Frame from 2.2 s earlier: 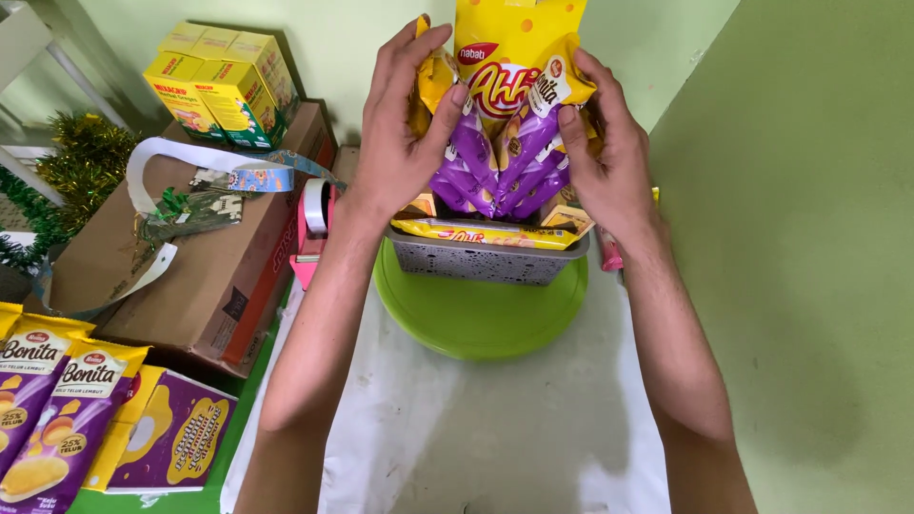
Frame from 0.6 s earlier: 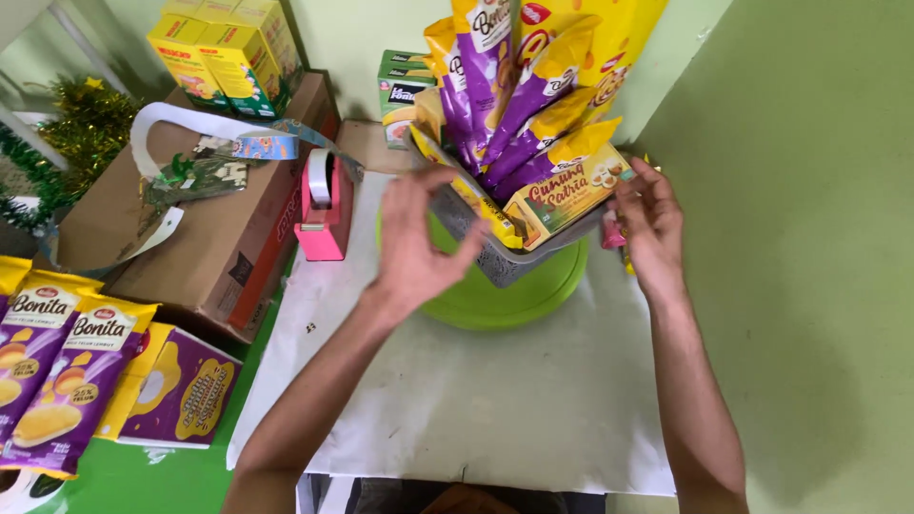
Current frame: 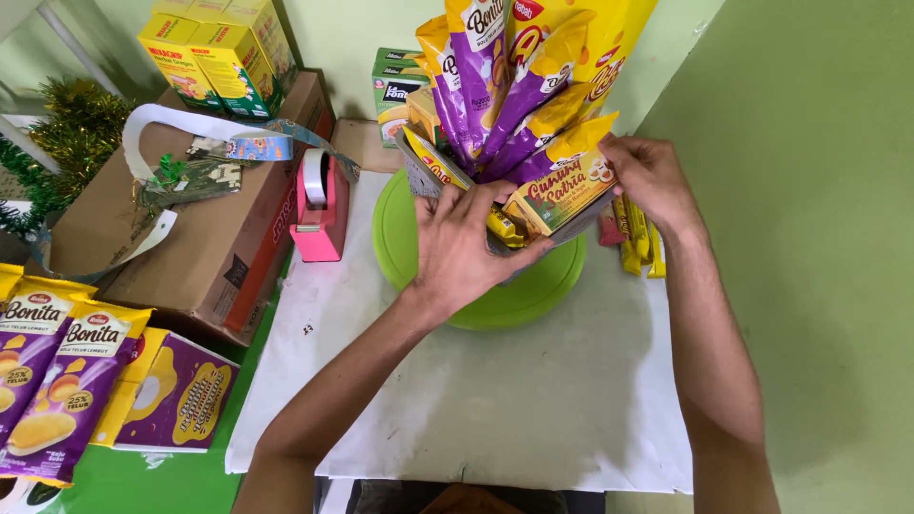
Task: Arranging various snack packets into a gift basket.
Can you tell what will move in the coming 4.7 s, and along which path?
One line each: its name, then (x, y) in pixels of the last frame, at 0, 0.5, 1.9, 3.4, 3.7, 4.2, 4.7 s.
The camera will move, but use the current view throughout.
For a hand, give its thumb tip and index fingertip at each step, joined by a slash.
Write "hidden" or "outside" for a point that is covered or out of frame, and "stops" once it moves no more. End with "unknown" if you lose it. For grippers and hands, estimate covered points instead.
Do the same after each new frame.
left hand: (549, 247)/(513, 188) (545, 251)/(515, 193) (342, 157)/(337, 165) (398, 188)/(404, 175) stops
right hand: (602, 140)/(595, 160) (602, 139)/(599, 158) (610, 174)/(586, 168) (584, 199)/(574, 190) (579, 209)/(579, 194) (584, 231)/(597, 220) (587, 234)/(599, 228)

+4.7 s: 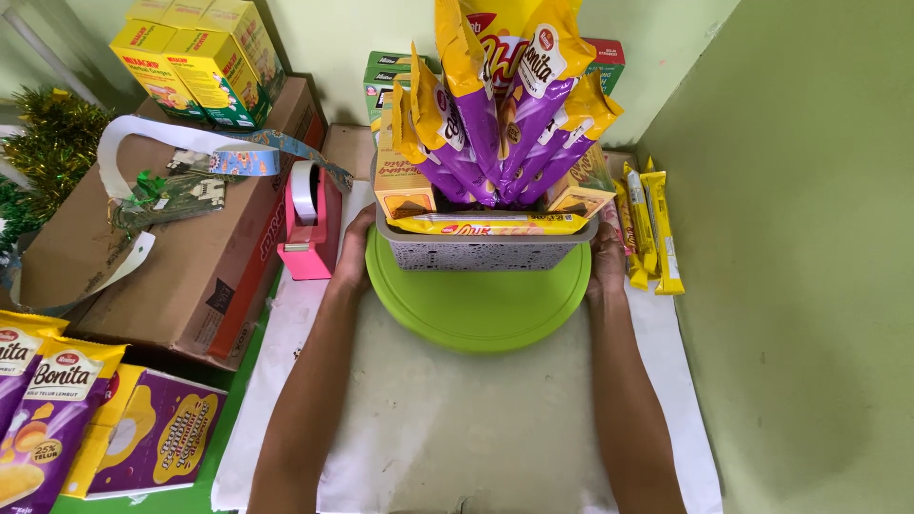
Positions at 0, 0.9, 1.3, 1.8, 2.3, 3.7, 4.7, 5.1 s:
left hand: (390, 208)/(396, 192) (360, 199)/(381, 191) (344, 181)/(307, 129) (535, 253)/(537, 227) (535, 251)/(540, 235) (465, 232)/(470, 215) (405, 173)/(386, 132) (407, 182)/(389, 140)
right hand: (590, 248)/(603, 241) (622, 184)/(657, 183) (597, 162)/(720, 155) (535, 211)/(629, 148) (518, 243)/(639, 163) (588, 164)/(653, 128) (573, 213)/(585, 181) (568, 204)/(577, 176)

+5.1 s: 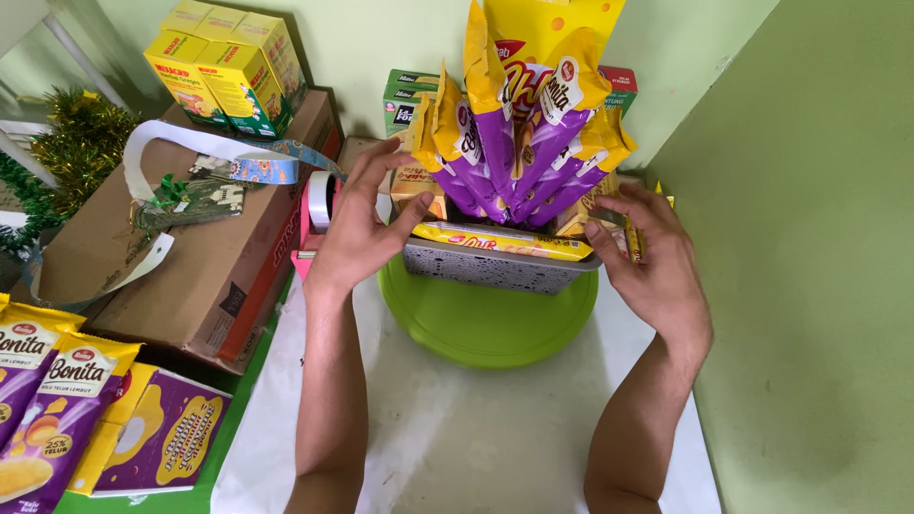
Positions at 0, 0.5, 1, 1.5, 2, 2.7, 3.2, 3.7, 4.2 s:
left hand: (430, 195)/(415, 154) (436, 196)/(424, 168) (452, 190)/(429, 135) (444, 181)/(419, 143) (497, 212)/(500, 193) (512, 231)/(524, 218) (501, 227)/(506, 226) (494, 212)/(505, 220) (539, 243)/(543, 229)
right hand: (586, 224)/(596, 197) (584, 223)/(595, 197) (589, 194)/(627, 153) (577, 195)/(612, 152) (568, 226)/(519, 193) (562, 236)/(523, 229) (541, 239)/(509, 228) (746, 236)/(683, 258) (690, 216)/(640, 255)

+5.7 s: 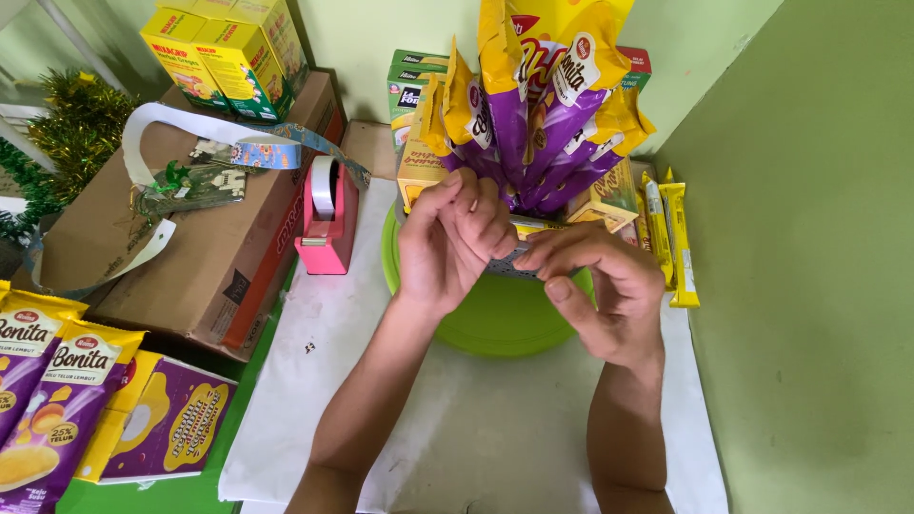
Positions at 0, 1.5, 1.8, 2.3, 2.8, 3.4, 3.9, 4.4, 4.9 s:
purple and yellow Bonita packet: (504, 91) (504, 91) (509, 90) (505, 95) (506, 101) (508, 100) (498, 107) (507, 103) (517, 110)
purple and yellow Bonita packet: (570, 90) (570, 90) (580, 88) (580, 88) (586, 94) (591, 94) (597, 92) (594, 91) (567, 98)
left hand: (456, 176)/(461, 210) (445, 136)/(397, 88) (520, 77)/outside (511, 65)/outside (513, 64)/outside (512, 63)/outside (494, 63)/(506, 2) (506, 61)/outside (534, 56)/(540, 8)
right hand: (550, 279)/(545, 281) (661, 113)/(695, 73) (592, 20)/(665, 110) (609, 26)/(642, 105) (630, 32)/(657, 112) (625, 27)/(662, 117) (649, 31)/(677, 114) (630, 27)/(684, 115) (597, 46)/(616, 114)

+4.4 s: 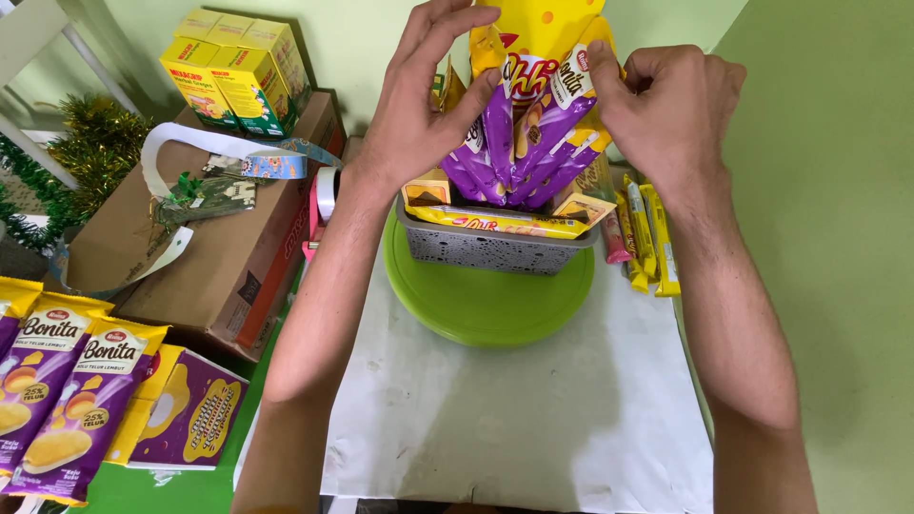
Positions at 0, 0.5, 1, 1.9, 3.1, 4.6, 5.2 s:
purple and yellow Bonita packet: (87, 404) (87, 404) (87, 404) (87, 404) hidden (365, 207) (623, 32)
purple and yellow Bonita packet: (493, 106) (501, 110) (499, 111) (485, 109) (522, 130) hidden hidden
purple and yellow Bonita packet: (567, 97) (545, 104) (552, 108) (563, 104) (556, 127) stops
left hand: (490, 72)/(495, 12) (513, 68)/(516, 28) (503, 77)/(494, 9) (484, 80)/(472, 24) (205, 160)/(217, 98) (412, 168)/(383, 121) unknown
right hand: (595, 43)/(645, 115) (568, 60)/(588, 116) (564, 69)/(613, 24) (577, 96)/(598, 58) (220, 143)/(223, 116) (490, 77)/(511, 61) outside

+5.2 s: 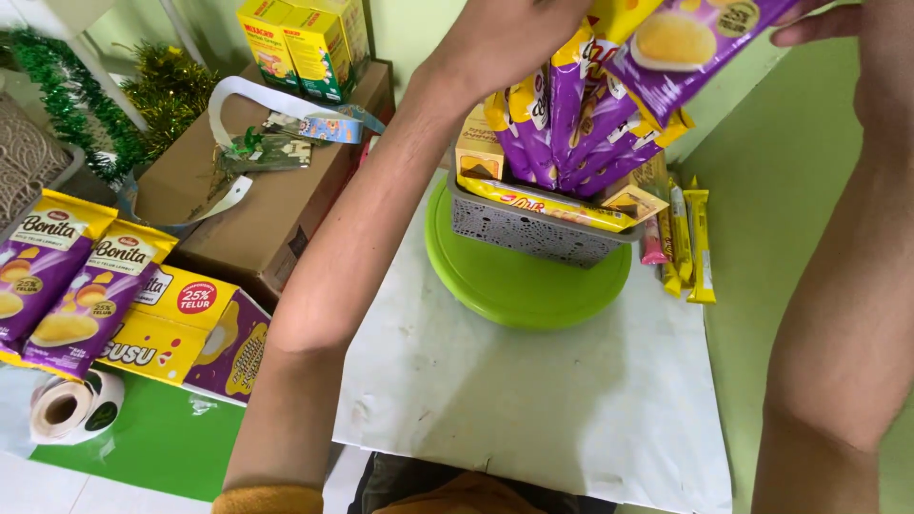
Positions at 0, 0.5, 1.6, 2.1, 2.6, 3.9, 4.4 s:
purple and yellow Bonita packet: (700, 36) (644, 38) (632, 54) (627, 63) (623, 71) (638, 60) (627, 68)
right hand: outside outside/(706, 8) (755, 8)/(748, 24) unknown

